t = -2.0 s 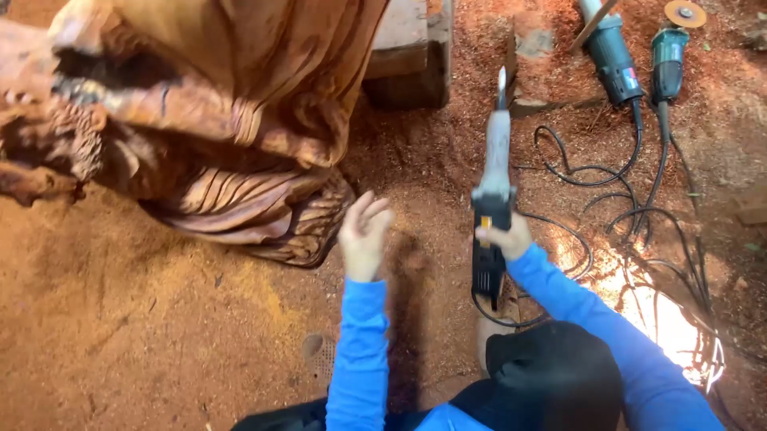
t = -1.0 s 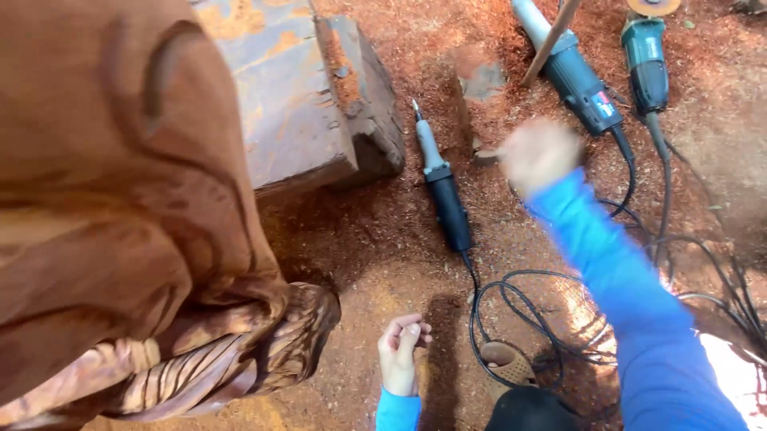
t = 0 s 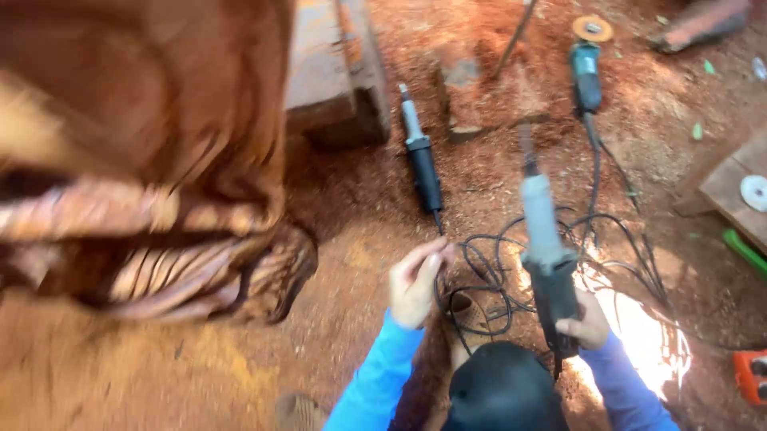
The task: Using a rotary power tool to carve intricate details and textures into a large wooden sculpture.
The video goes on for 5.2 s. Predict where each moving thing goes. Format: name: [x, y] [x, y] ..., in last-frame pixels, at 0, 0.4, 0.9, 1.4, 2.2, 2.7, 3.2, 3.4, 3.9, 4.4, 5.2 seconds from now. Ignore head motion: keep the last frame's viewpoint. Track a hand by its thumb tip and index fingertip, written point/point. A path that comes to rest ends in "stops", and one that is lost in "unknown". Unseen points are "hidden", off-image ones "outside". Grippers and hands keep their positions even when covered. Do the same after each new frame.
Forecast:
large dark green and silver die grinder: [549, 261] [454, 314] [406, 321] [321, 321] [341, 260] [380, 234] [323, 239] [332, 254] [297, 268] [303, 267] [308, 265]
left hand: [437, 255]/[443, 242] [353, 285]/[369, 252] [343, 301]/[350, 275] [241, 295]/[245, 287] [258, 224]/[270, 213] [275, 202]/[283, 174] [147, 201]/[170, 205] [174, 206]/[204, 187] [152, 212]/[188, 208] [176, 213]/[200, 213] [195, 210]/[209, 204]
right hand: [557, 322]/[552, 305] [505, 340]/[489, 313] [470, 337]/[446, 321] [432, 343]/[405, 317] [413, 306]/[389, 264] [482, 288]/[462, 222] [462, 328]/[455, 256] [467, 369]/[458, 278] [410, 383]/[407, 304] [412, 381]/[410, 301] [415, 378]/[411, 303]

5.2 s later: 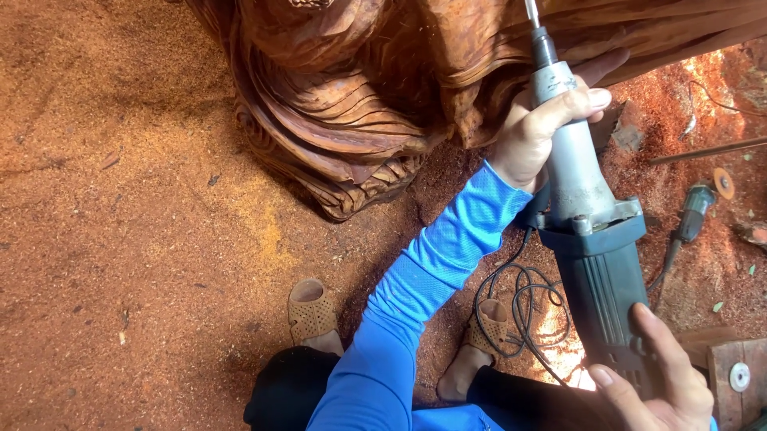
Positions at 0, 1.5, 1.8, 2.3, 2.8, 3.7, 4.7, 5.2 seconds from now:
large dark green and silver die grinder: [588, 218] [586, 218] [586, 218] [595, 214] [621, 231] [630, 208] [611, 210] [623, 208]
left hand: [601, 98]/[587, 99] [583, 111]/[571, 120] [579, 115]/[566, 120] [593, 107]/[577, 117] [656, 152]/[642, 168] [629, 79]/[621, 83] [594, 105]/[585, 110] [632, 84]/[623, 88]
right hand: [595, 371]/[643, 312] [609, 360]/[643, 295] [615, 354]/[644, 292] [621, 344]/[652, 286] [624, 286]/[657, 170] [631, 243]/[649, 148] [609, 243]/[617, 158] [620, 244]/[644, 151]

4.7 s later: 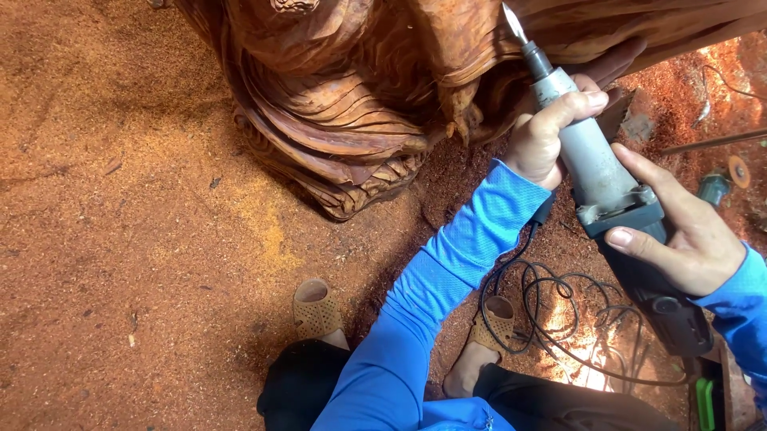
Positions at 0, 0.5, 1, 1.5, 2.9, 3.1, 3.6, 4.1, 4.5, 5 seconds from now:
large dark green and silver die grinder: [616, 206] [628, 204] [651, 182] [647, 185] [624, 175] [622, 176] [615, 183] [612, 182] [635, 183] [637, 183]
left hand: [598, 98]/[589, 102] [637, 75]/[627, 79] [645, 51]/[648, 57] [621, 69]/[619, 75] [628, 32]/[639, 27] [627, 34]/[632, 36] [614, 51]/[617, 54] [608, 59]/[608, 60] [640, 50]/[644, 47] [634, 59]/[635, 57]
right hand: [615, 240]/[623, 152] [626, 241]/[651, 144] [650, 220]/[666, 118] [646, 224]/[648, 124] [612, 225]/[647, 106] [612, 226]/[646, 106] [609, 231]/[638, 115] [606, 227]/[627, 118] [627, 228]/[656, 115] [633, 225]/[652, 117]

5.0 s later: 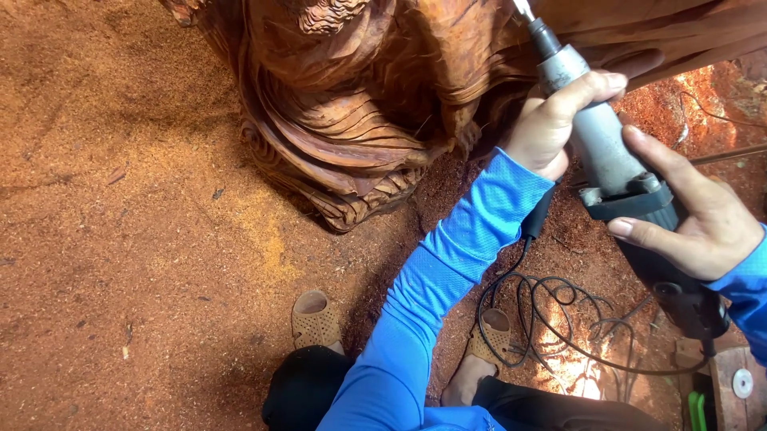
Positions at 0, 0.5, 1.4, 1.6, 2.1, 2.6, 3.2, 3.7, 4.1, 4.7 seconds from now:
large dark green and silver die grinder: [624, 192] [622, 196] [432, 225] [425, 207] [430, 201] [425, 203] [433, 218] [430, 214] [431, 206] [428, 197]
left hand: [618, 81]/[618, 79] [610, 92]/[611, 89] [465, 166]/[438, 133] [450, 141]/[441, 134] [448, 136]/[444, 133] [446, 142]/[440, 141] [463, 147]/[448, 146] [459, 144]/[450, 143] [452, 141]/[447, 141] [448, 138]/[444, 134]
right hand: [622, 231]/[635, 132] [619, 235]/[627, 140] [425, 244]/[432, 204] [421, 214]/[423, 181] [420, 206]/[422, 170] [421, 212]/[421, 181] [444, 223]/[418, 196] [442, 224]/[419, 204] [437, 224]/[420, 196] [430, 214]/[419, 194]

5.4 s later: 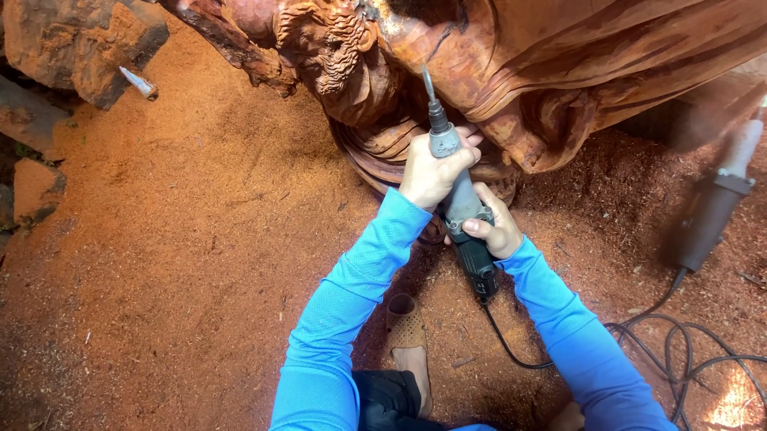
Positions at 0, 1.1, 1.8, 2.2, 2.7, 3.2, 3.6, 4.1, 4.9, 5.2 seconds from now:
large dark green and silver die grinder: [465, 212] [477, 226] [474, 224] [476, 224] [473, 224] [492, 248] [496, 241] [492, 240] [483, 237] [481, 234]
left hand: [479, 153]/[477, 148] [503, 165]/[491, 165] [494, 168]/[489, 166] [497, 168]/[491, 163] [487, 168]/[485, 168] [516, 170]/[499, 168] [514, 162]/[501, 161] [508, 165]/[496, 164] [499, 164]/[493, 163] [499, 165]/[494, 163]
right hand: [457, 232]/[452, 207] [476, 234]/[473, 212] [464, 236]/[466, 211] [471, 234]/[472, 208] [465, 235]/[470, 202] [480, 263]/[474, 231] [493, 255]/[479, 236] [491, 253]/[478, 237] [482, 246]/[472, 222] [478, 243]/[471, 216]

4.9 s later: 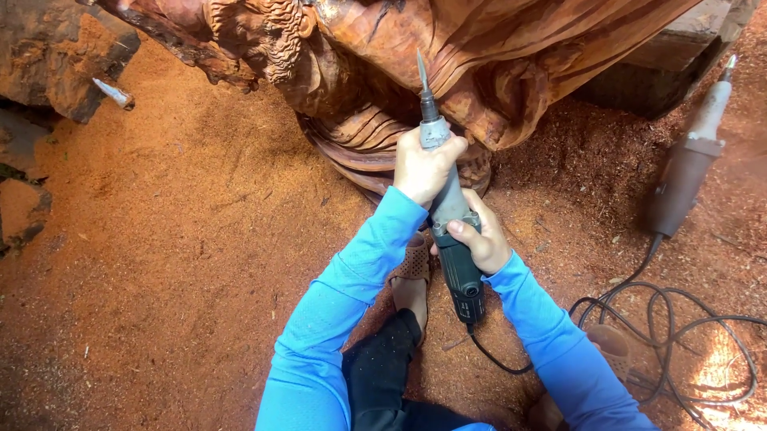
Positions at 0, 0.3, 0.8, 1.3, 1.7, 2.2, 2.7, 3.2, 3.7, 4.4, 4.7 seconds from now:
large dark green and silver die grinder: [452, 215] [449, 213] [447, 211] [442, 204] [449, 206] [459, 205] [460, 204] [461, 204] [472, 213] [474, 207] [488, 209]
left hand: [462, 142]/[457, 141] [460, 142]/[456, 141] [454, 143]/[451, 141] [445, 141]/[443, 138] [451, 139]/[448, 138] [467, 131]/[461, 134] [466, 128]/[459, 130] [471, 130]/[463, 131] [500, 161]/[489, 156] [478, 147]/[470, 143] [497, 160]/[492, 160]
right hand: [448, 224]/[439, 201] [445, 221]/[438, 196] [435, 222]/[433, 190] [439, 216]/[438, 184] [442, 215]/[440, 185] [445, 220]/[439, 190] [445, 221]/[440, 187] [445, 221]/[443, 186] [463, 233]/[472, 199] [462, 218]/[469, 185] [480, 226]/[489, 190]

